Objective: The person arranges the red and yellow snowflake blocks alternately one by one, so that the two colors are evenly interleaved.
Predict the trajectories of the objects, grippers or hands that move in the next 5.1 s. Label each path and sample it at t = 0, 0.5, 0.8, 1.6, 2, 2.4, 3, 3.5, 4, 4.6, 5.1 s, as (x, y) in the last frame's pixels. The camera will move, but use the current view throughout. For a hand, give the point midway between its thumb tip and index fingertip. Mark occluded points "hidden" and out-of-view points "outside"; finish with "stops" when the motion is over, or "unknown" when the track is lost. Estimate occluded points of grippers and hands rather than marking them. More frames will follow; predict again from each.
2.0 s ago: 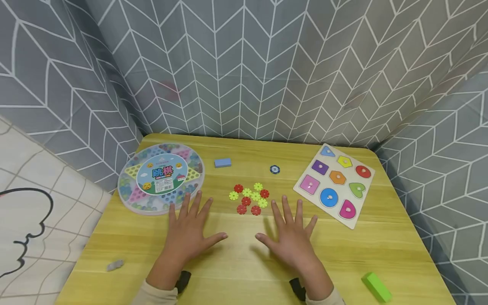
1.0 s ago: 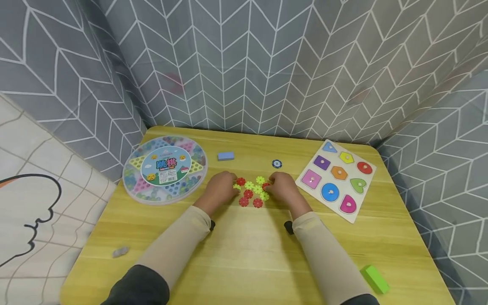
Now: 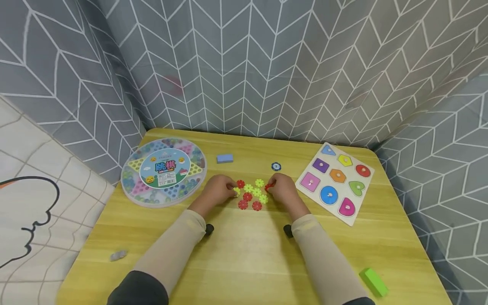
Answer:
yellow snowflake block: (236, 191) (218, 224) (208, 231) stops
red snowflake block: (269, 186) (236, 226) (226, 233) (219, 232) stops
yellow snowflake block: (263, 198) (263, 198) (263, 198) (263, 198) (263, 197) (263, 196) (265, 204) (230, 233) stops
red snowflake block: (257, 206) (257, 206) (257, 206) (257, 206) (257, 206) (257, 206) (257, 206) (257, 206) (258, 205) (260, 204) (271, 202)
left hand: (235, 191) (217, 223) (206, 232) (203, 233) stops
right hand: (267, 188) (236, 226) (224, 234) (233, 212) (262, 198) (261, 200) (262, 205) (228, 235) (250, 205) (259, 207) (268, 205)

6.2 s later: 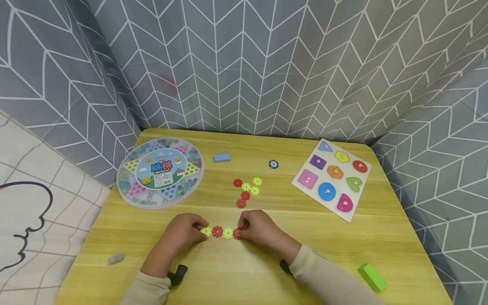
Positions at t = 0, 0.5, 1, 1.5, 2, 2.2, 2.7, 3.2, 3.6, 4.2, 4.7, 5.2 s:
yellow snowflake block: (257, 181) (257, 181) (257, 181) (257, 181) (257, 181) (257, 181) (263, 182) (267, 198) (260, 229) (253, 233) stops
right hand: (237, 234) (258, 185) (255, 177) (234, 206) (241, 196) (255, 178) (259, 183) (264, 198) (258, 230) (250, 234) (247, 211) (235, 204)

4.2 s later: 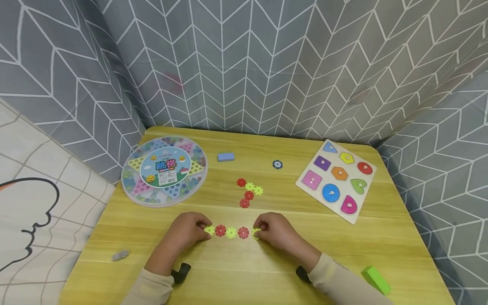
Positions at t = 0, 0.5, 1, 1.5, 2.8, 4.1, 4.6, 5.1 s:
red snowflake block: (244, 203) (244, 203) (241, 203) (240, 205) (271, 235) (267, 233) stops
yellow snowflake block: (258, 191) (258, 191) (258, 191) (258, 191) (258, 191) (258, 189) (265, 194) (281, 231)
right hand: (253, 234) (251, 211) (239, 204) (237, 208) (268, 234) (257, 191) (265, 195) (280, 230)

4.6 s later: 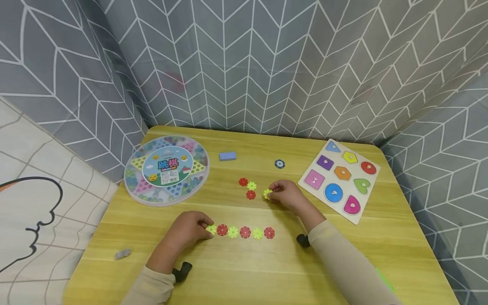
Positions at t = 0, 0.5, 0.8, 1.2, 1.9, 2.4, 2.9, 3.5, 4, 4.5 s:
yellow snowflake block: (267, 194) (283, 231) stops
red snowflake block: (251, 195) (251, 195) (251, 195) (251, 195) (250, 193) (254, 200) (295, 229) stops
right hand: (267, 195) (282, 230) (281, 232) (281, 231) (250, 199) (254, 201) (294, 228) (293, 219) (255, 188) (256, 189)

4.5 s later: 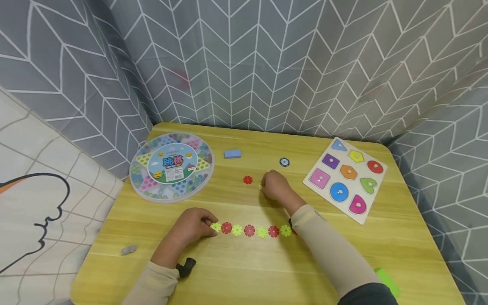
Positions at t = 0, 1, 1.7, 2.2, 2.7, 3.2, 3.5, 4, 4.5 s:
yellow snowflake block: (262, 184) (307, 219) (306, 230) stops
red snowflake block: (248, 180) (248, 180) (248, 180) (248, 180) (247, 179) (245, 182) (279, 191) (324, 231) (319, 231)
right hand: (261, 188) (307, 218) (307, 229) (293, 195) (246, 182) (244, 183) (278, 191) (323, 230) (318, 233)

